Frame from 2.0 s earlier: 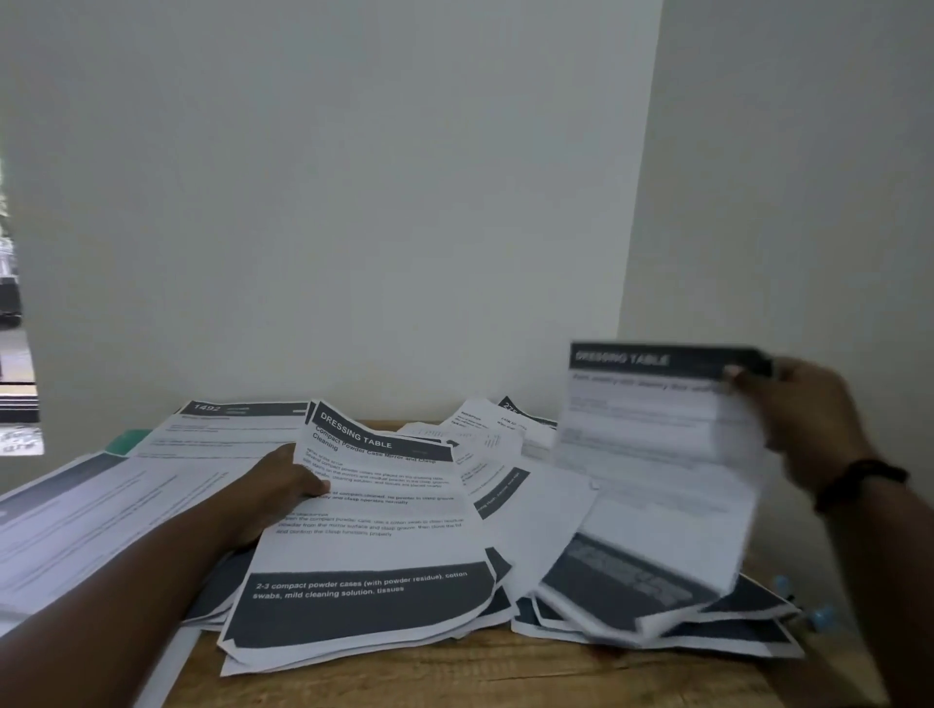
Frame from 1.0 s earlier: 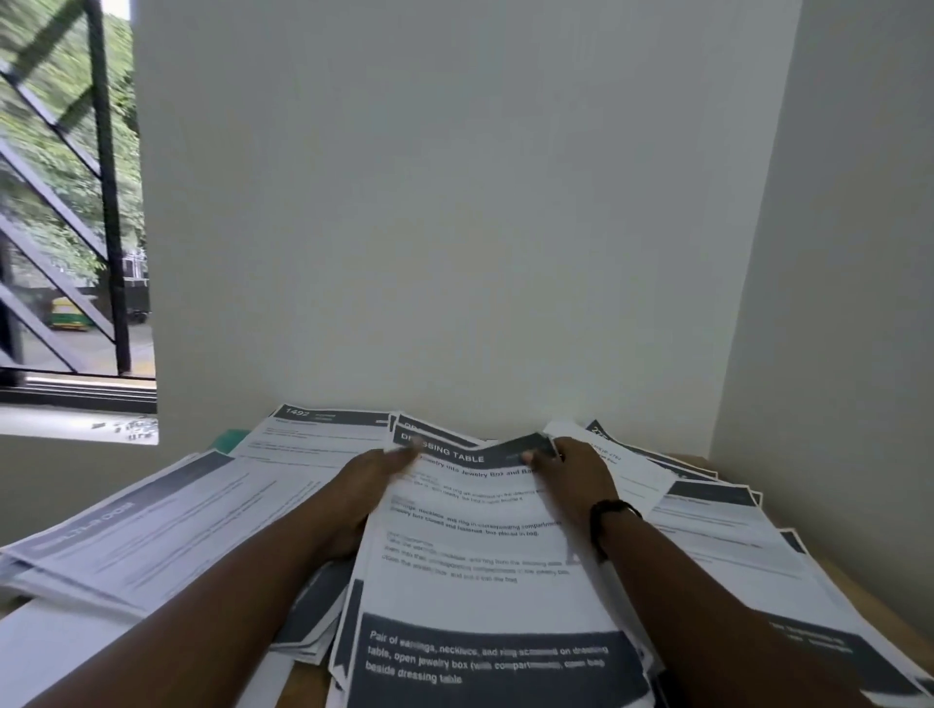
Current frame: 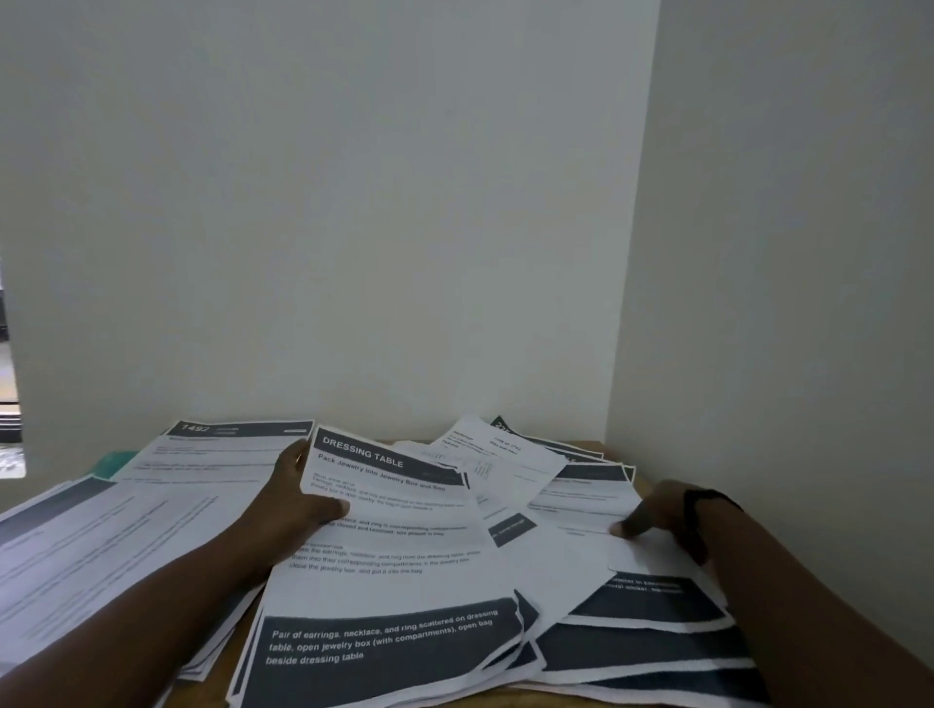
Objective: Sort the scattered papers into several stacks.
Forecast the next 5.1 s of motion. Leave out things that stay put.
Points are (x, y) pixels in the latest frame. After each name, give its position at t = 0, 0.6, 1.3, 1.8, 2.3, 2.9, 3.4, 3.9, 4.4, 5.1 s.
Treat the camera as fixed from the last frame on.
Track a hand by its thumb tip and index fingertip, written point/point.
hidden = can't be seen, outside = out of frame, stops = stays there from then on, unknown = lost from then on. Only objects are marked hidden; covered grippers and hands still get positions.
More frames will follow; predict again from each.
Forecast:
stack of printed sheets with dark bands: (391, 572) (394, 559) (370, 547) (367, 585) (369, 562) (375, 580) (376, 572) (385, 568) (342, 604) (386, 557)
Dressing Table jewelry box sheet: (391, 562) (394, 554) (370, 540) (367, 639) (367, 661) hidden hidden hidden hidden hidden
Desk / Study screen protector sheet: (620, 540) (648, 466) (626, 356) (345, 504) (371, 521) (386, 547) (379, 546) (377, 540) (279, 576) (276, 593)
Desk / Study shipping label sheet: (642, 645) (642, 645) (642, 645) (642, 645) (642, 645) (625, 565) (628, 508) (644, 345) (413, 517) (397, 542)
Dressing Table serum transfer sheet: hidden hidden hidden hidden hidden hidden hidden (615, 542) (600, 541) (581, 539)
left hand: (349, 512)/(315, 445) (345, 512)/(317, 452) (320, 481)/(291, 439) (300, 444)/(298, 444) (311, 478)/(318, 457) (326, 499)/(320, 472) (324, 497)/(313, 470) (329, 494)/(314, 460) (322, 437)/(298, 441) (322, 490)/(332, 467)
right hand: (618, 530)/(649, 500) (705, 443)/(707, 451) (710, 344)/(703, 358) (436, 471)/(450, 487) (507, 460)/(523, 471) (626, 497)/(639, 491) (667, 448)/(676, 459) (718, 285)/(737, 290) (474, 434)/(475, 440) (561, 502)/(595, 489)

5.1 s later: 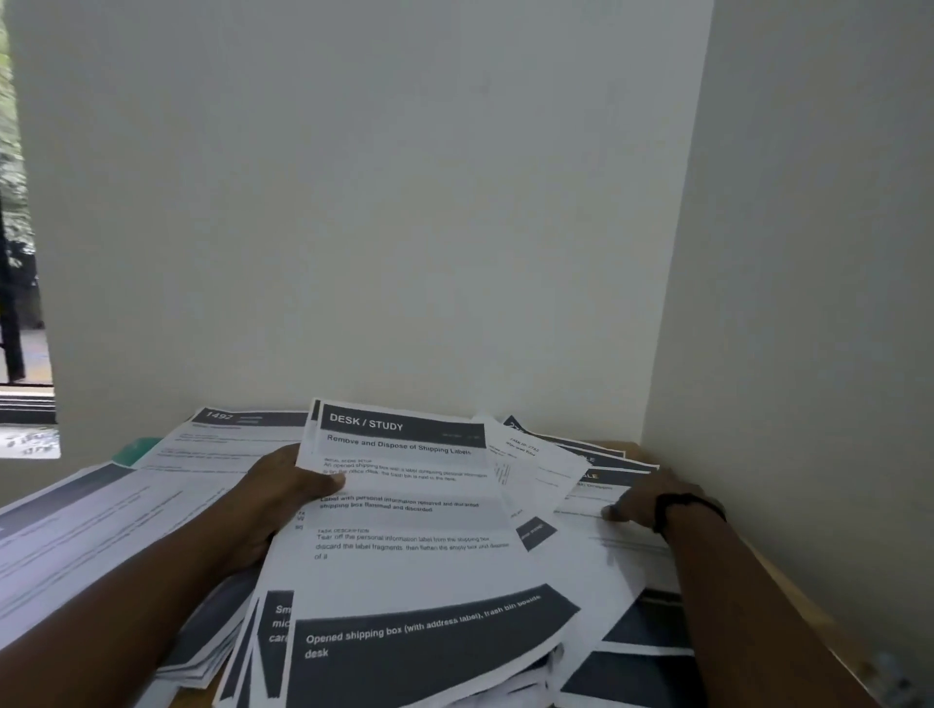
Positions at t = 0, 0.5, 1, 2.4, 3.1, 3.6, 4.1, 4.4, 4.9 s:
stack of printed sheets with dark bands: (406, 562) (403, 573) (402, 572) (407, 575) (403, 568) (412, 584) (401, 554) stops
Dressing Table serum transfer sheet: (620, 555) (645, 479) (556, 384) (410, 561) (406, 558) (410, 590) hidden hidden hidden
Dressing Table lipstick sheet: hidden hidden hidden (610, 529) (646, 393) (448, 458) (401, 540) (410, 543) (409, 548)
left hand: (340, 488)/(351, 464) (337, 493)/(349, 475) (326, 483)/(342, 471) (343, 492)/(349, 471) (341, 495)/(348, 474) (334, 483)/(346, 474) (340, 430)/(363, 458) (338, 497)/(345, 478) (340, 496)/(346, 474)
right hand: (596, 510)/(634, 497) (706, 423)/(705, 429) (615, 378)/(613, 381) (576, 509)/(626, 488) (719, 384)/(716, 387) (507, 435)/(499, 442) (463, 500)/(482, 507) (553, 490)/(598, 490) (558, 514)/(584, 507)

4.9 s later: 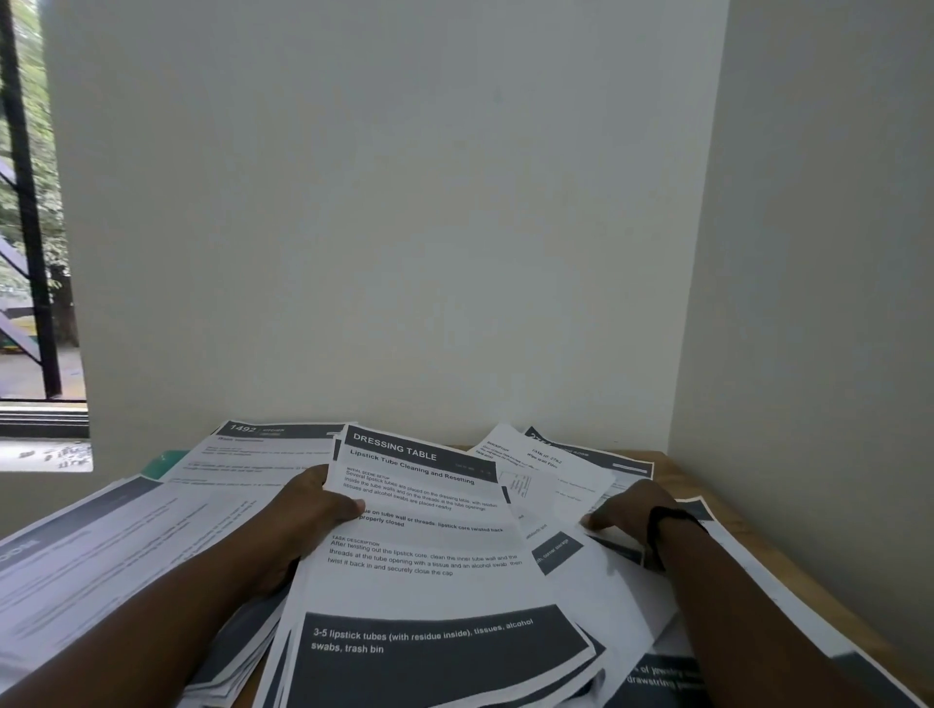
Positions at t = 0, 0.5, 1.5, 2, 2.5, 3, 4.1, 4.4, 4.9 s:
stack of printed sheets with dark bands: (426, 569) (421, 578) (421, 571) (421, 606) (430, 598) (425, 481) (477, 445) (464, 431) (487, 410)
Dressing Table lipstick sheet: (430, 562) (423, 568) (422, 559) (424, 613) hidden hidden hidden hidden hidden
Dressing Table velvet pouch sheet: (730, 606) (708, 611) (719, 519) (478, 455) (430, 577) (413, 473) (470, 446) (460, 428) (486, 408)
left hand: (361, 508)/(366, 486) (358, 511)/(362, 490) (357, 508)/(363, 486) (357, 503)/(371, 483) (372, 476)/(379, 485) (364, 405)/(365, 365) (426, 414)/(419, 394) (421, 471)/(415, 451) (436, 467)/(439, 452)
right hand: (583, 527)/(610, 519) (684, 540)/(716, 526) (762, 437)/(765, 443) (568, 410)/(557, 420) (479, 491)/(492, 502) (504, 420)/(484, 407) (532, 448)/(531, 431) (505, 499)/(518, 485) (515, 500)/(521, 493)

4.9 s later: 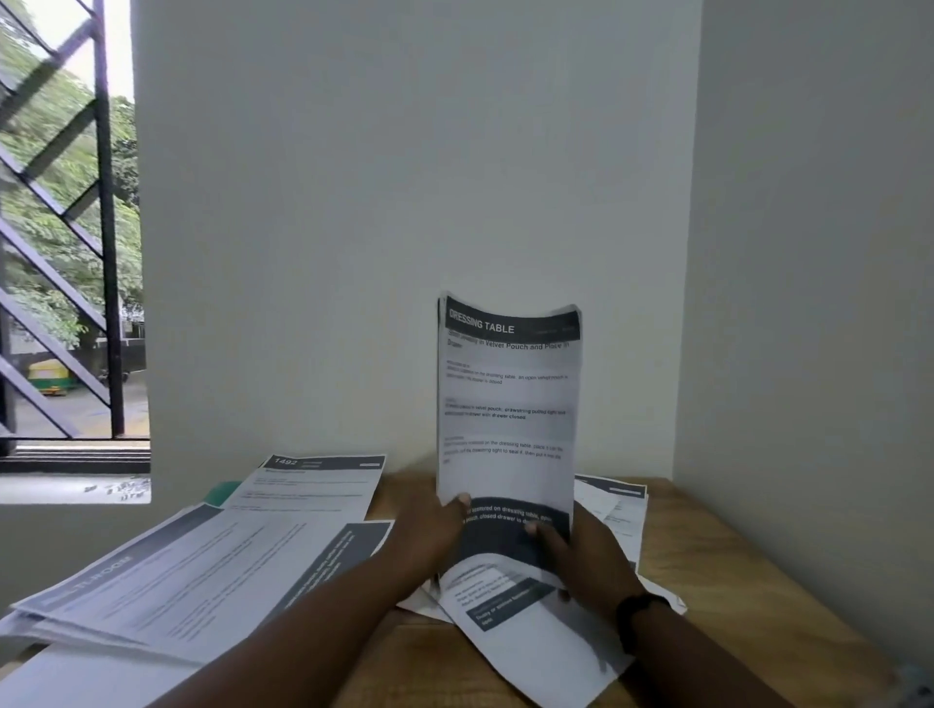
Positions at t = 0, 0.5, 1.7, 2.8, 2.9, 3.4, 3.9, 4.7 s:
stack of printed sheets with dark bands: (506, 438) (620, 396) (694, 527) (671, 518) (672, 519) (648, 514) stops
Dressing Table velvet pouch sheet: (506, 435) (620, 392) (694, 522) (671, 514) (672, 517) (648, 512) stops
sheet numbered 2748: (533, 620) (533, 620) (507, 588) (500, 592) (499, 587) (543, 620) (520, 612) (442, 488)
left hand: (464, 487)/(465, 475) (585, 418)/(580, 425) (578, 521)/(564, 506) (576, 522)/(560, 504) (577, 524)/(560, 507) (578, 430)/(549, 431) (373, 507)/(366, 520) (320, 435)/(362, 471)
right hand: (531, 514)/(535, 510) (688, 415)/(676, 422) (733, 499)/(747, 496) (745, 505)/(745, 502) (743, 508)/(742, 501) (647, 484)/(659, 484) (491, 574)/(519, 512) (487, 465)/(482, 469)

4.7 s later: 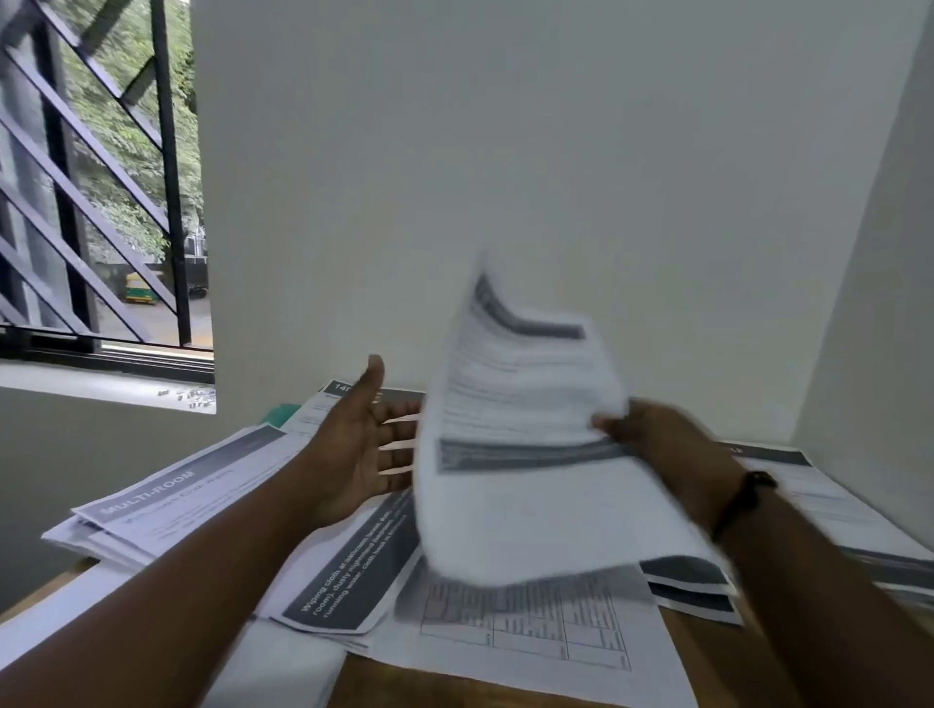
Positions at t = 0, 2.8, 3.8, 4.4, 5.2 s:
sheet numbered 2748: (533, 445) (462, 534) hidden hidden hidden
white sheet with printed table: (533, 620) (603, 405) (459, 549) (458, 555) (363, 672)
white sheet with short plain text: (591, 457) (591, 457) (591, 512) (768, 319) (446, 542)
left hand: (390, 365)/(435, 412) (391, 419)/(403, 431) (395, 476)/(394, 451) (399, 472)/(398, 446) (391, 473)/(402, 454)
right hand: (591, 424)/(583, 429) (603, 416)/(594, 422) (583, 509)/(630, 504) (775, 383)/(779, 397) (598, 489)/(635, 484)

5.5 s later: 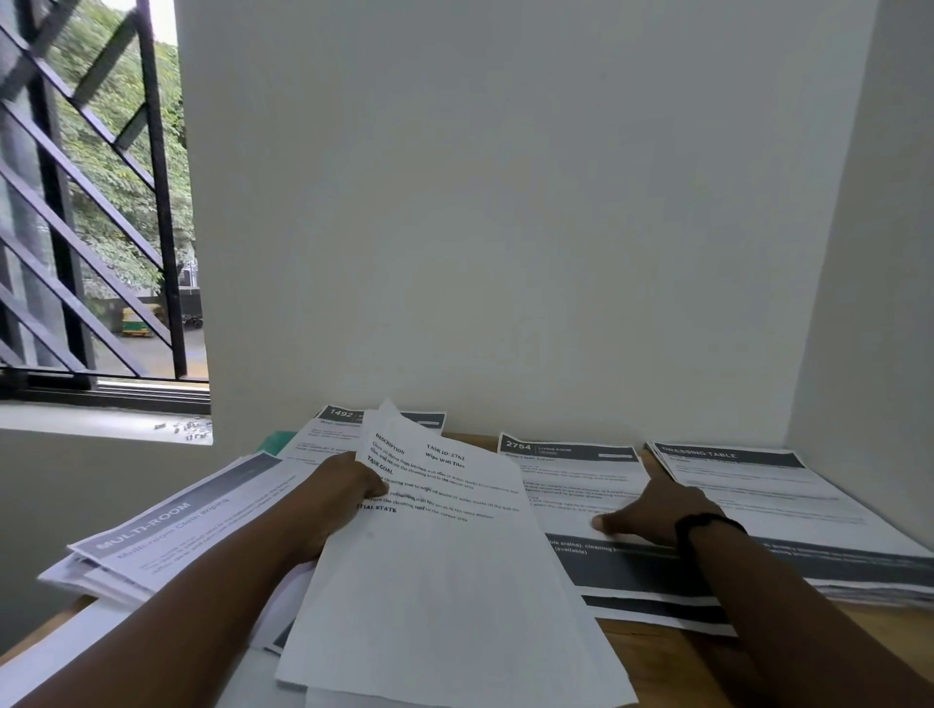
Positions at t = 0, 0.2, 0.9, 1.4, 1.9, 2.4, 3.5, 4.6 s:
white sheet with short plain text: (441, 562) (441, 562) (444, 569) (438, 566) (338, 606) (322, 618) (320, 614) hidden
sheet numbered 2754: (591, 514) (594, 515) (608, 499) (712, 368) (478, 557) (469, 567) (458, 557) hidden
sheet numbered 1610: (657, 612) (657, 612) (657, 612) (657, 612) (657, 612) (610, 539) (664, 376) (579, 362)
left hand: (381, 496)/(392, 478) (378, 496)/(390, 480) (378, 496)/(389, 480) (381, 496)/(390, 480) (384, 461)/(393, 460) (386, 487)/(394, 469) (384, 463)/(389, 459) (436, 303)/(440, 284)
right hand: (593, 527)/(639, 477) (599, 532)/(645, 447) (645, 480)/(661, 475) (809, 405)/(802, 408) (559, 528)/(581, 536) (601, 514)/(635, 476) (742, 340)/(716, 331) (631, 343)/(615, 343)

